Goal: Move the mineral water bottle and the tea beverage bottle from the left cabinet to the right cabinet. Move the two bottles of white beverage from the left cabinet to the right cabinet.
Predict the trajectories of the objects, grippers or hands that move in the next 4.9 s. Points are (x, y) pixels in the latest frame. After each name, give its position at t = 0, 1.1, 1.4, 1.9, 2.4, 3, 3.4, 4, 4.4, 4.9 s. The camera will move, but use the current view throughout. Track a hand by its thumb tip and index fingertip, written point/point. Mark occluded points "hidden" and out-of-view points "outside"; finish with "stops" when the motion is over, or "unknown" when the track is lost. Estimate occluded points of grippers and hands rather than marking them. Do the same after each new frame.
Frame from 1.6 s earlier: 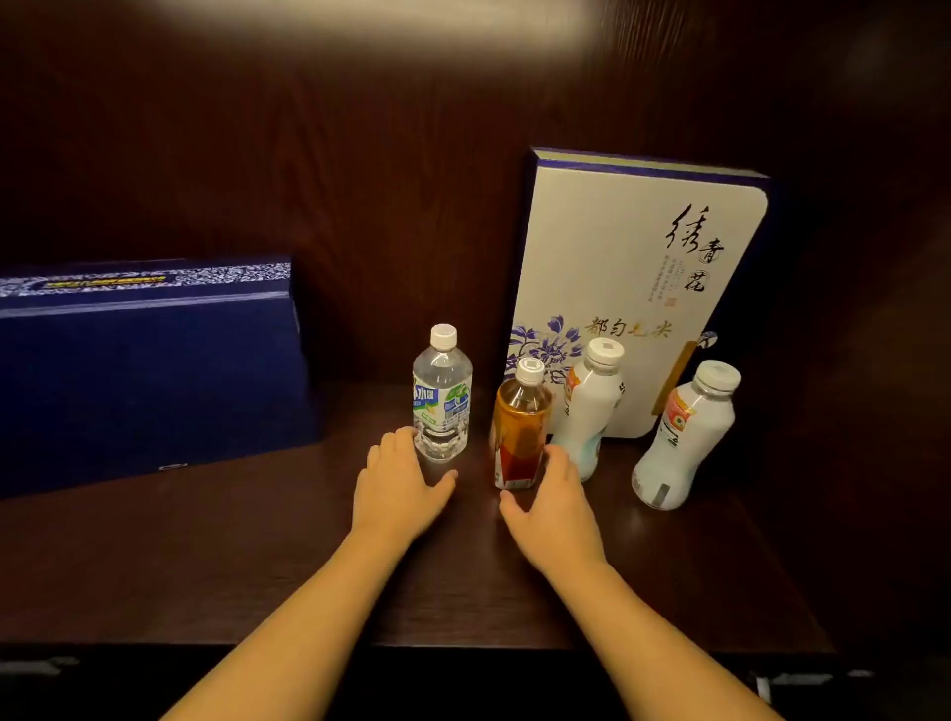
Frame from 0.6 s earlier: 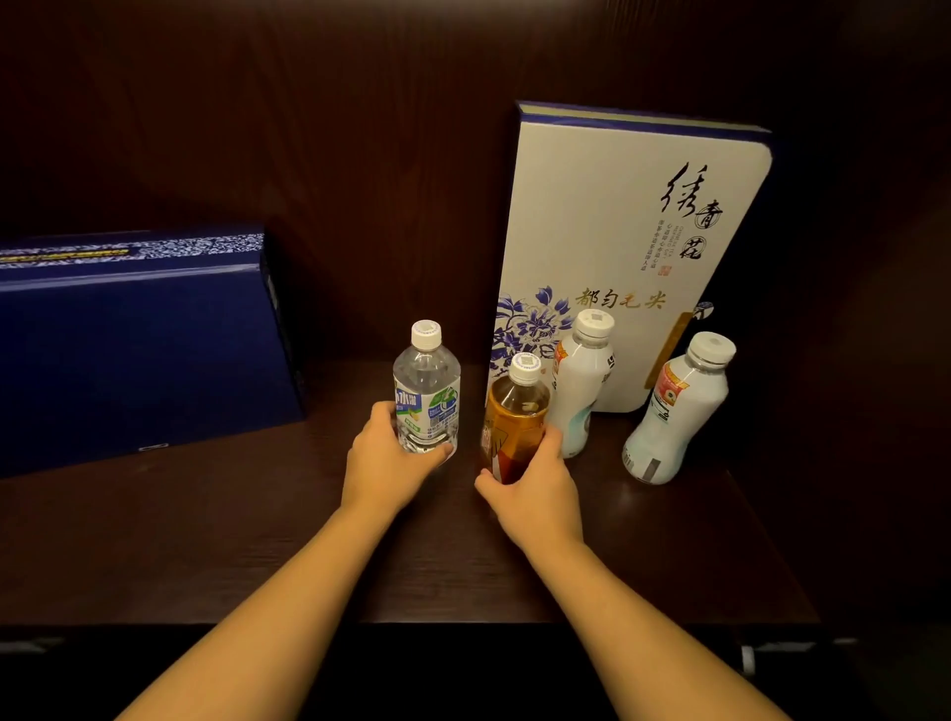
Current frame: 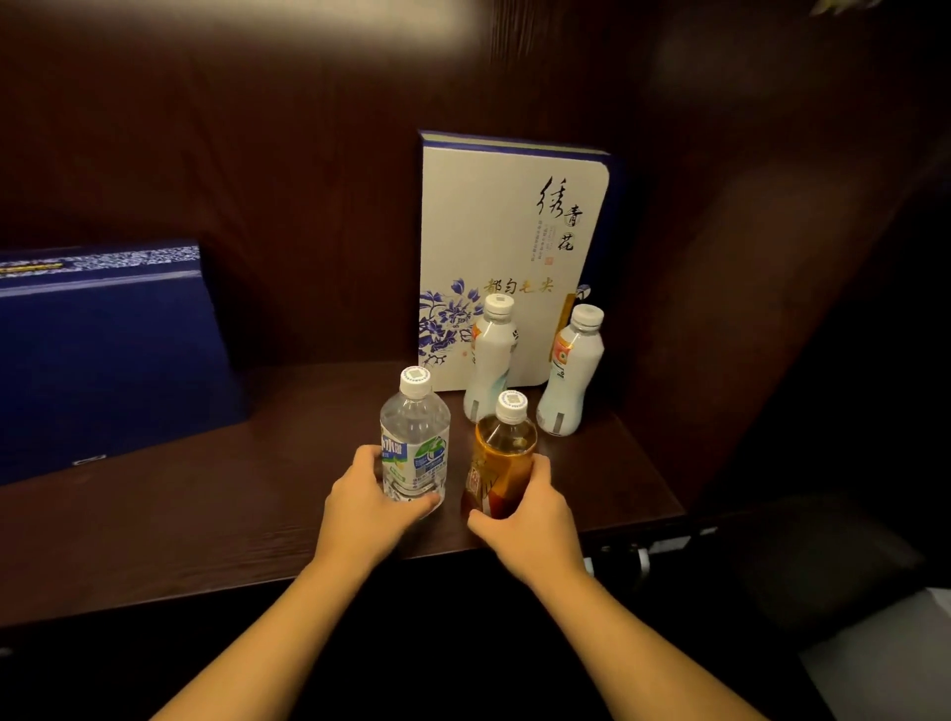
clear mineral water bottle: (415, 444) outside outside (846, 433) (782, 423) stops
amber tea bottle: (502, 458) outside outside (923, 440) (857, 418) (848, 418) stops
left hand: (442, 497)/(397, 455) outside/(880, 615) outside/(897, 559) (866, 485)/(815, 443) (794, 473)/(751, 436) (796, 467)/(742, 429) (813, 502)/(763, 480) (735, 535)/(718, 536) (592, 488)/(564, 483) (524, 430)/(471, 405)
right hand: (468, 517)/(512, 465) outside outside (876, 490)/(909, 442) (821, 468)/(846, 428) (815, 468)/(835, 428) (861, 483)/(863, 453) (829, 548)/(824, 534) (660, 491)/(658, 475) (566, 431)/(592, 392)

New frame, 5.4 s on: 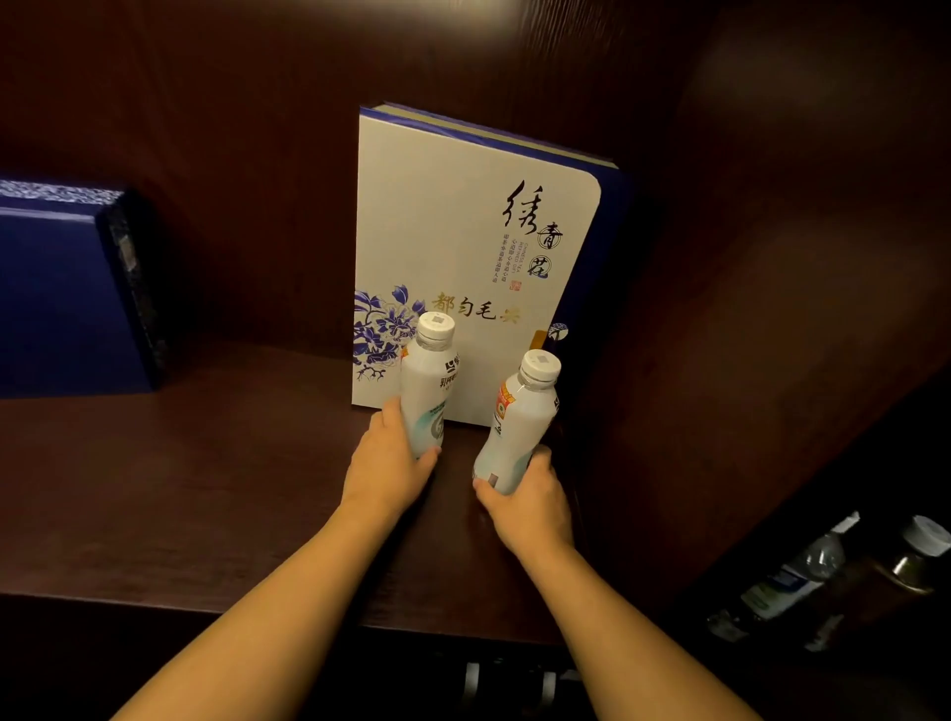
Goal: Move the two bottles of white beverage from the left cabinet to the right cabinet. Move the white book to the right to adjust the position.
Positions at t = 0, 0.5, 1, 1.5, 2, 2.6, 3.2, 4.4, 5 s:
white beverage bottle: (428, 384) (426, 450) (521, 661) outside outside outside (938, 573) (920, 605) (920, 605)
white beverage bottle: (517, 424) (527, 485) (680, 699) outside outside outside outside outside hidden
left hand: (439, 450)/(404, 409) (449, 518)/(404, 484) outside/(511, 682) outside outside outside/(939, 589) outside/(905, 583) outside (330, 602)/(329, 587)
right hand: (478, 477)/(525, 455) (490, 553)/(528, 519) outside/(627, 670) outside outside outside outside outside (485, 631)/(494, 620)

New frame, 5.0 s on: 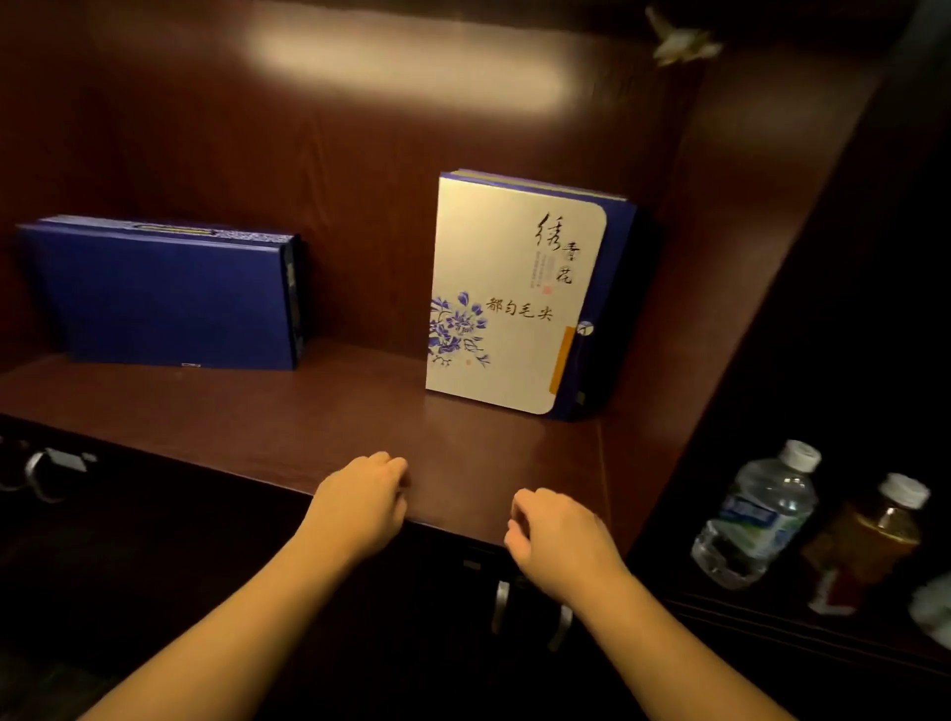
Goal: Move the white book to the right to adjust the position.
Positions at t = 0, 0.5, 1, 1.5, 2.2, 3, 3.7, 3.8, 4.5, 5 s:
white book-like box with blue flowers: (520, 294) (520, 294) (519, 287) (519, 292) (509, 302) (505, 331) (496, 352) stops
left hand: (403, 491)/(403, 485) (425, 410)/(410, 399) (465, 405)/(429, 365) (461, 409)/(428, 368) (439, 436)/(410, 395) (411, 473)/(388, 425) (386, 490)/(363, 441) (386, 490)/(364, 444) (357, 509)/(353, 475) (180, 320)/(175, 294)
right hand: (508, 518)/(516, 516) (532, 429)/(550, 420) (532, 411)/(590, 400) (533, 415)/(583, 403) (535, 446)/(573, 434) (535, 494)/(570, 482) (527, 516)/(565, 494) (526, 517)/(564, 496) (485, 514)/(513, 487) (214, 311)/(232, 298)

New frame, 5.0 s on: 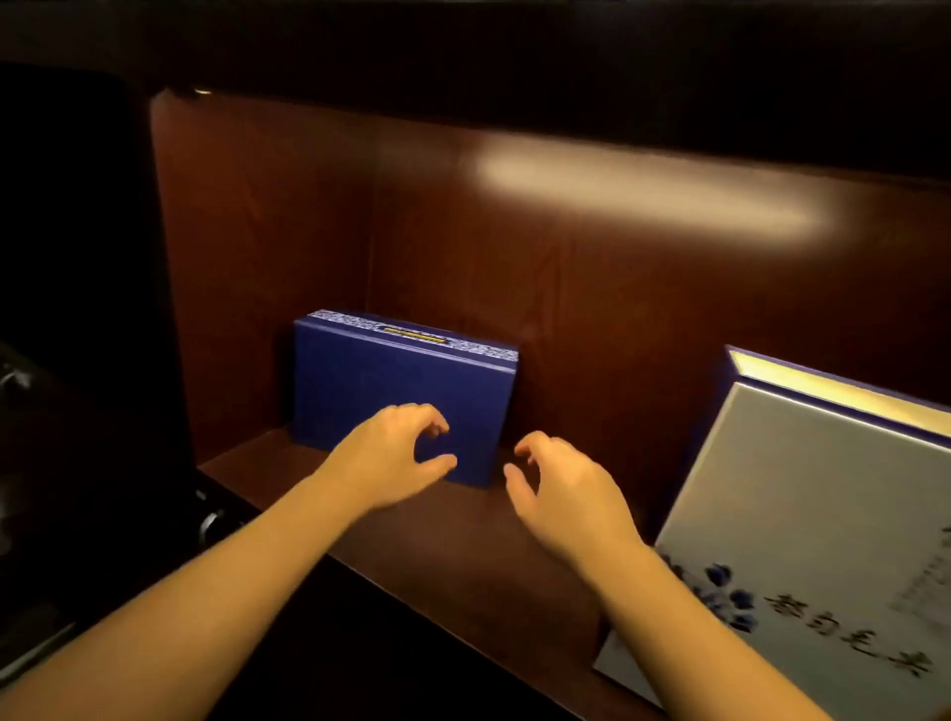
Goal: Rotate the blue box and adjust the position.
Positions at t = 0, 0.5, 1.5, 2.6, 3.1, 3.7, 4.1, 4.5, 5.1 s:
dark blue box: (401, 395) (429, 422) (453, 459) (460, 508) (450, 499) (441, 503) (426, 494) (420, 487) (390, 453)
left hand: (455, 459)/(449, 427) (384, 344)/(380, 300) (408, 323)/(371, 342) (454, 427)/(504, 371) (432, 411)/(444, 358) (401, 422)/(438, 361) (375, 418)/(419, 357) (373, 414)/(415, 356) (411, 469)/(419, 427)
right hand: (505, 466)/(515, 448) (411, 346)/(438, 317) (407, 348)/(471, 355) (523, 357)/(519, 369) (480, 381)/(503, 389) (472, 387)/(502, 394) (453, 382)/(482, 390) (443, 379)/(470, 386) (509, 481)/(520, 472)

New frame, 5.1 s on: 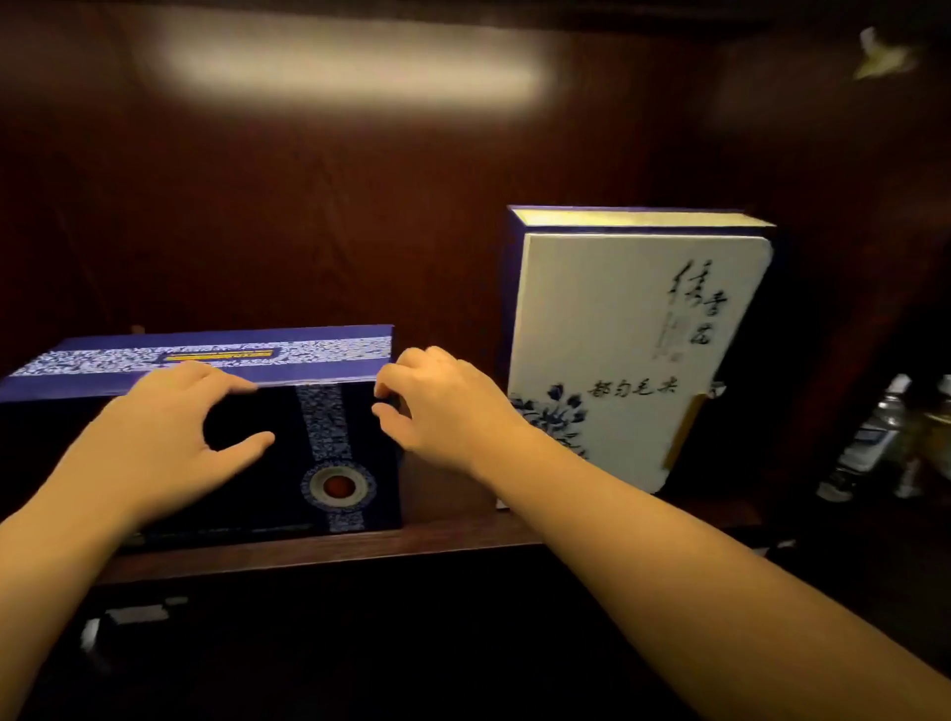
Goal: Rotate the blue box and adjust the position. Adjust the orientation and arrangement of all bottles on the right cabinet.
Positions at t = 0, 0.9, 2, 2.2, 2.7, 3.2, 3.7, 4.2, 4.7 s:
clear mineral water bottle: (866, 444) (866, 444) (891, 439) (898, 438) (922, 442) (945, 445) outside outside outside
amber tea bottle: (930, 446) (930, 446) outside outside outside outside outside outside outside
left hand: (268, 440)/(253, 397) outside (906, 376)/(903, 362) (895, 386)/(897, 371) (911, 385)/(892, 364) (914, 384)/(889, 368) (921, 385)/(890, 360) outside outside
right hand: (376, 401)/(382, 390) outside outside (933, 380)/outside (947, 387)/(939, 366) outside/(942, 372) outside outside outside

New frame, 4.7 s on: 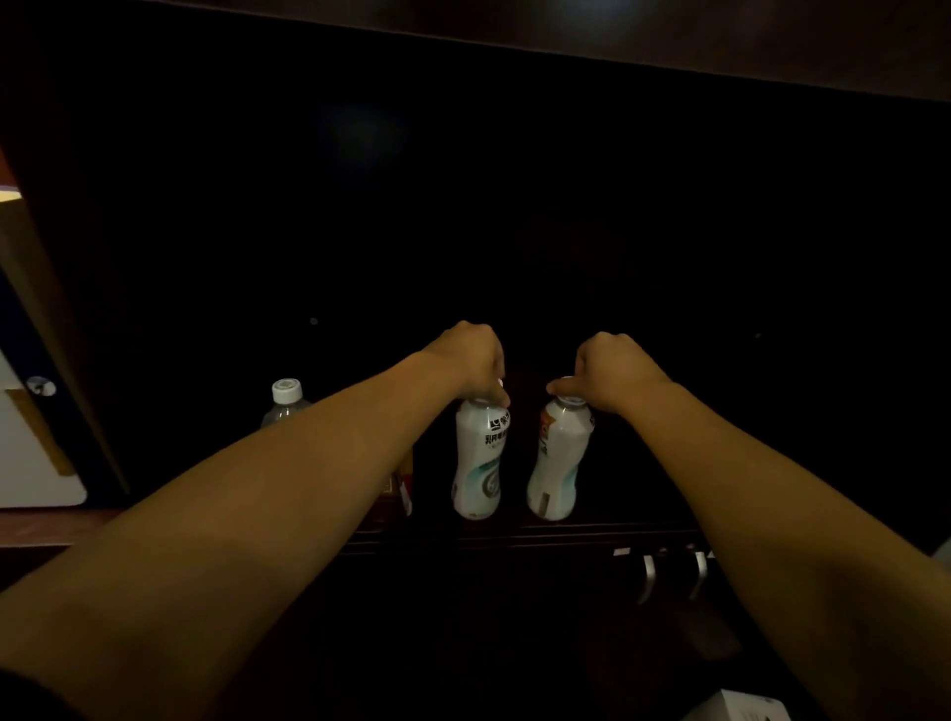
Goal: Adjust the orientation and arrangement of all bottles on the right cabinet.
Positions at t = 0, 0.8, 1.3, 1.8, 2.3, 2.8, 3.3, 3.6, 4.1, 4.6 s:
left hand: (507, 401)/(494, 377) (492, 401)/(493, 373) (491, 401)/(493, 375) (492, 401)/(494, 374) (491, 398)/(494, 371) (489, 402)/(493, 372) (497, 473)/(426, 413) (491, 499)/(448, 464) (487, 488)/(460, 462) (500, 488)/(474, 462)
right hand: (549, 388)/(583, 384) (552, 405)/(554, 374) (556, 406)/(554, 385) (549, 394)/(564, 386) (556, 400)/(546, 376) (557, 401)/(545, 372) (548, 472)/(583, 426) (530, 505)/(560, 467) (538, 500)/(553, 475) (538, 499)/(552, 475)

